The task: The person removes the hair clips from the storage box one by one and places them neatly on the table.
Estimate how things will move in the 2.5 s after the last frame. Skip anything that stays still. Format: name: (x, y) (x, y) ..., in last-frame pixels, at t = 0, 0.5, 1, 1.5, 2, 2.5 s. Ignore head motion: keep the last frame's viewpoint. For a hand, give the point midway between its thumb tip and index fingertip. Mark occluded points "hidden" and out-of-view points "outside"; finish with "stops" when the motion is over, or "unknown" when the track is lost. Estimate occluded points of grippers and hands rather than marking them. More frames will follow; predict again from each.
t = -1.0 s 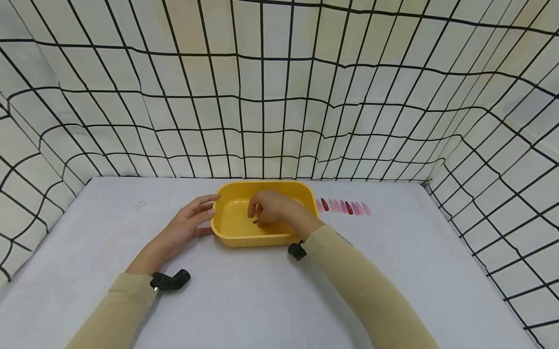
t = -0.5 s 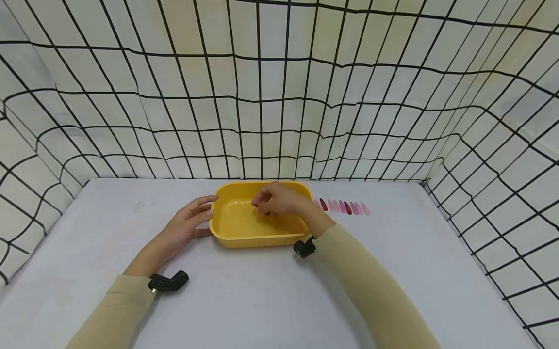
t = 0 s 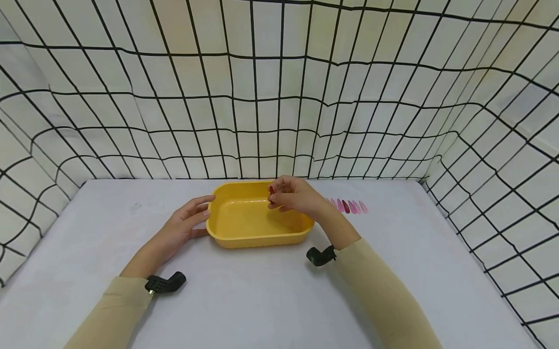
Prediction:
dark red hair clip: (271, 194) (290, 194) (322, 190) (353, 193) (367, 200) hidden
right hand: (259, 194) (280, 192) (310, 188) (342, 191) (355, 199) unknown

